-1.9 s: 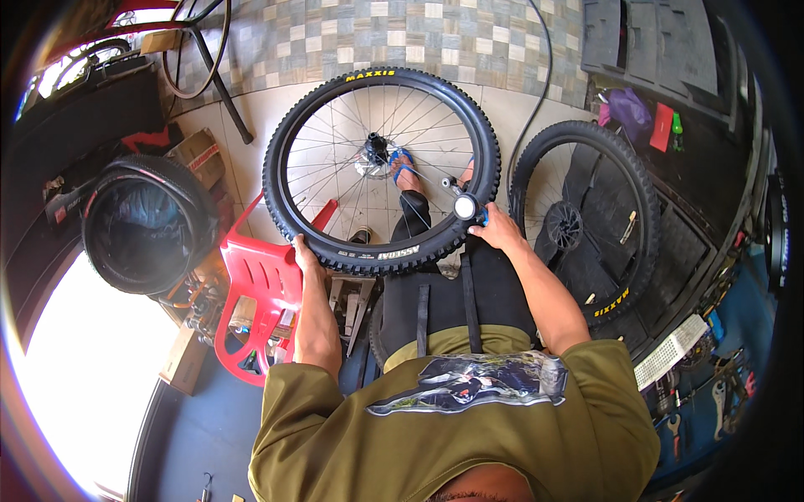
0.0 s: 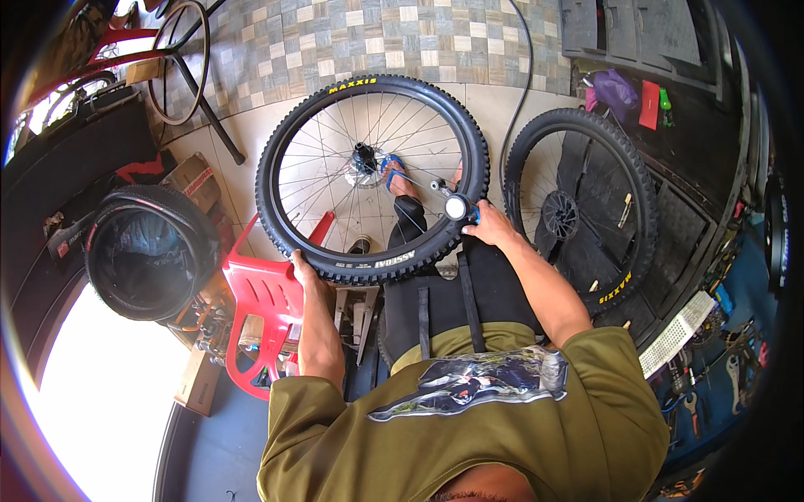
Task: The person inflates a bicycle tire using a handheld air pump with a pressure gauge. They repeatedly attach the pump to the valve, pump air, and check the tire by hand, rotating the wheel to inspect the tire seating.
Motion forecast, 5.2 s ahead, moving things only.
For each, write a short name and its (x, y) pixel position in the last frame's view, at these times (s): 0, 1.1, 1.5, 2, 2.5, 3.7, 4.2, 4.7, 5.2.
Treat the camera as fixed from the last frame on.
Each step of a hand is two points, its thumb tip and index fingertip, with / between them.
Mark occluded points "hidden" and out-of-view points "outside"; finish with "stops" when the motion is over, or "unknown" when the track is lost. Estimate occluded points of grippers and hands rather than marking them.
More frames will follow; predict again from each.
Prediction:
bicycle wheel with black Maxxis tire: (372, 178) (372, 179) (371, 179) (372, 178) (373, 177) (439, 183) (442, 193) stops
blue air inflator with pressure gauge and hose: (459, 208) (458, 209) (457, 209) (459, 208) (459, 207) (555, 204) (508, 223) stops
left hand: (295, 248)/(304, 247) (296, 247)/(305, 247) (295, 248)/(303, 248) (296, 246)/(304, 247) (297, 245)/(306, 247) (468, 268)/(456, 230) (465, 295)/(463, 263) stops

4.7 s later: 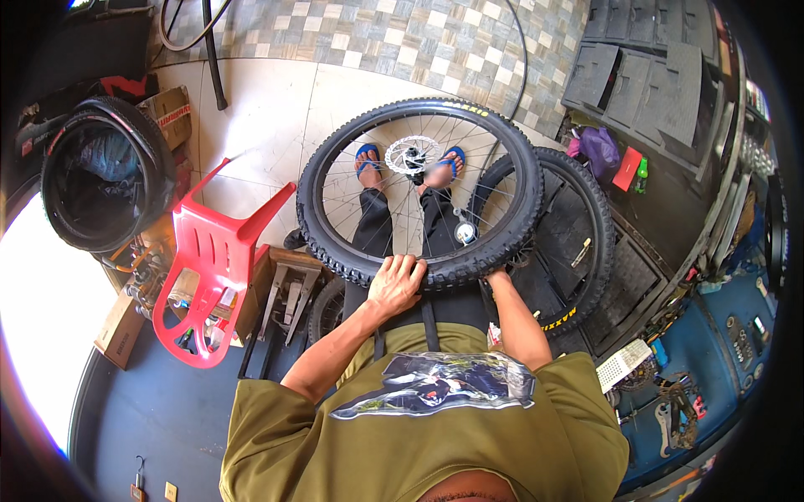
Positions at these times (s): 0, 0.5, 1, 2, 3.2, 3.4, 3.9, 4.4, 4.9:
bicycle wheel with black Maxxis tire: (420, 192) (420, 192) (421, 193) (409, 190) (389, 201) stops
blue air inflator with pressure gauge and hose: (466, 235) (466, 233) (465, 234) hidden (496, 217) stops
left hand: (416, 297)/(423, 263) (417, 297)/(422, 264) (421, 302)/(418, 259) (503, 232)/(465, 207) (325, 258)/(328, 262) stops
right hand: (467, 251)/(473, 236) (467, 249)/(473, 237) (467, 249)/(474, 239) (475, 251)/(484, 243) (493, 235)/(513, 225) stops

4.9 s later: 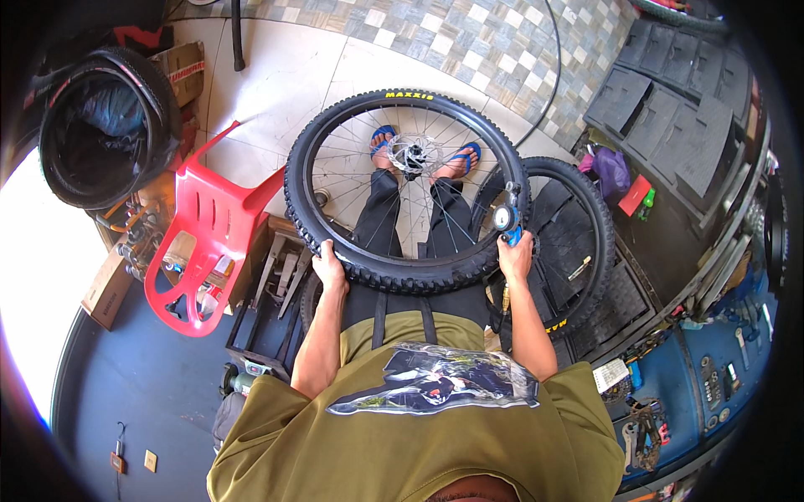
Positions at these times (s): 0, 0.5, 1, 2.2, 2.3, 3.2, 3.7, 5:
bicycle wheel with black Maxxis tire: (407, 188) (407, 188) (407, 187) (379, 158) (369, 141) (335, 80) (324, 88) (328, 76)
blue air inflator with pressure gauge and hose: (505, 220) (504, 220) (504, 221) (503, 207) (498, 203) (510, 255) (476, 254) (478, 246)
left hand: (328, 239)/(331, 242) (326, 238)/(330, 242) (324, 238)/(326, 242) (273, 145)/(282, 149) (271, 143)/(255, 136) (263, 71)/(229, 65) (237, 88)/(213, 93) (262, 78)/(231, 54)
right hand: (500, 238)/(522, 231) (498, 238)/(520, 232) (498, 238)/(520, 233) (491, 225)/(502, 221) (487, 218)/(499, 212) (493, 271)/(504, 270) (467, 271)/(482, 267) (472, 268)/(489, 261)

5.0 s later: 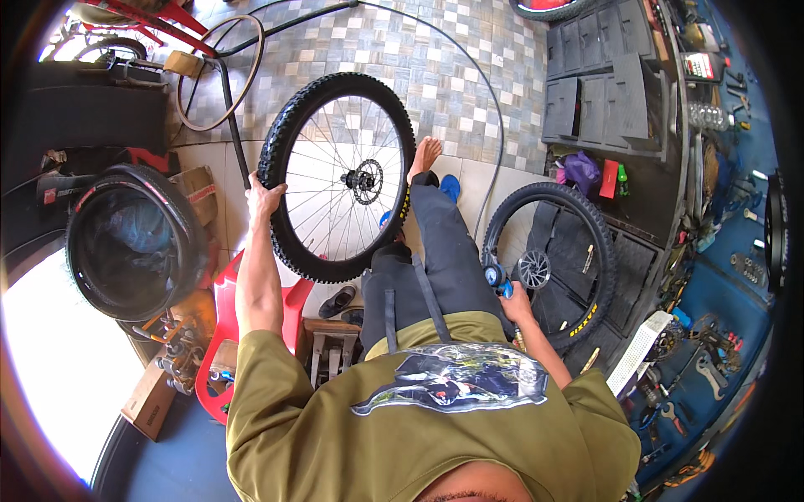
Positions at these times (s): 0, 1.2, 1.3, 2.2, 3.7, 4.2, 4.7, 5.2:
bicycle wheel with black Maxxis tire: (337, 177) (336, 179) (337, 180) (368, 175) (331, 177) (338, 173) (334, 187) (333, 185)
blue air inflator with pressure gauge and hose: (496, 276) (528, 259) (522, 267) (511, 252) (526, 206) (522, 238) (513, 291) (500, 215)
left hand: (285, 187)/(253, 170) (283, 199)/(254, 187) (284, 203)/(254, 192) (333, 149)/(303, 145) (277, 200)/(250, 197) (287, 189)/(252, 184) (282, 220)/(253, 217) (283, 218)/(252, 217)
right hand: (498, 296)/(510, 285) (525, 279)/(540, 268) (522, 285)/(537, 271) (509, 271)/(523, 261) (524, 226)/(537, 215) (520, 257)/(535, 247) (511, 307)/(525, 298) (503, 235)/(518, 217)

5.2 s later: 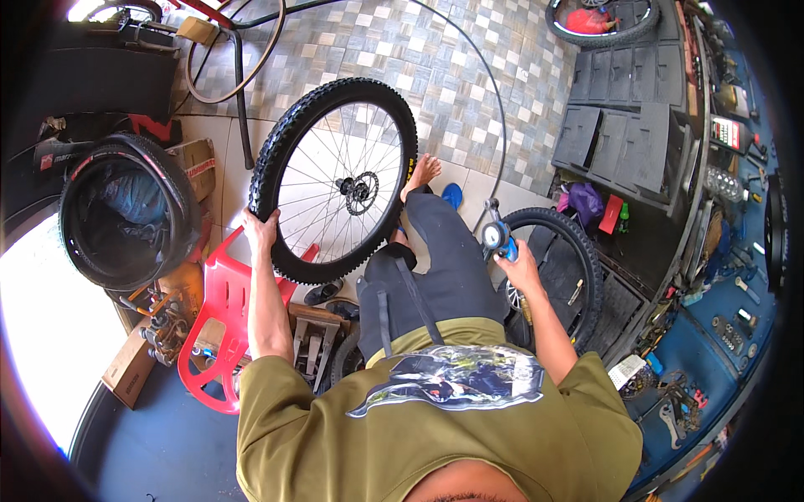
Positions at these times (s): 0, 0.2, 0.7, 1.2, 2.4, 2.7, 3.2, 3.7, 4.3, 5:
bicycle wheel with black Maxxis tire: (334, 181) (334, 181) (336, 182) (353, 184) (334, 187) stops
blue air inflator with pressure gauge and hose: (498, 237) (498, 244) (507, 275) (496, 296) (492, 277) (491, 241) (484, 235) (488, 296) (487, 277) (494, 239)
left hand: (280, 209)/(248, 204) (277, 212)/(247, 206) (283, 210)/(249, 204) (314, 174)/(273, 168) (284, 236)/(259, 229) (284, 238)/(257, 232) (289, 224)/(257, 223) (290, 214)/(262, 201) (278, 211)/(246, 204) (286, 219)/(254, 209)
right hand: (497, 258)/(514, 242) (495, 263)/(512, 246) (503, 295)/(521, 283) (495, 314)/(513, 303) (493, 297)/(509, 281) (496, 261)/(510, 244) (489, 255)/(504, 237) (491, 315)/(503, 302) (489, 299)/(504, 284) (497, 260)/(511, 246)

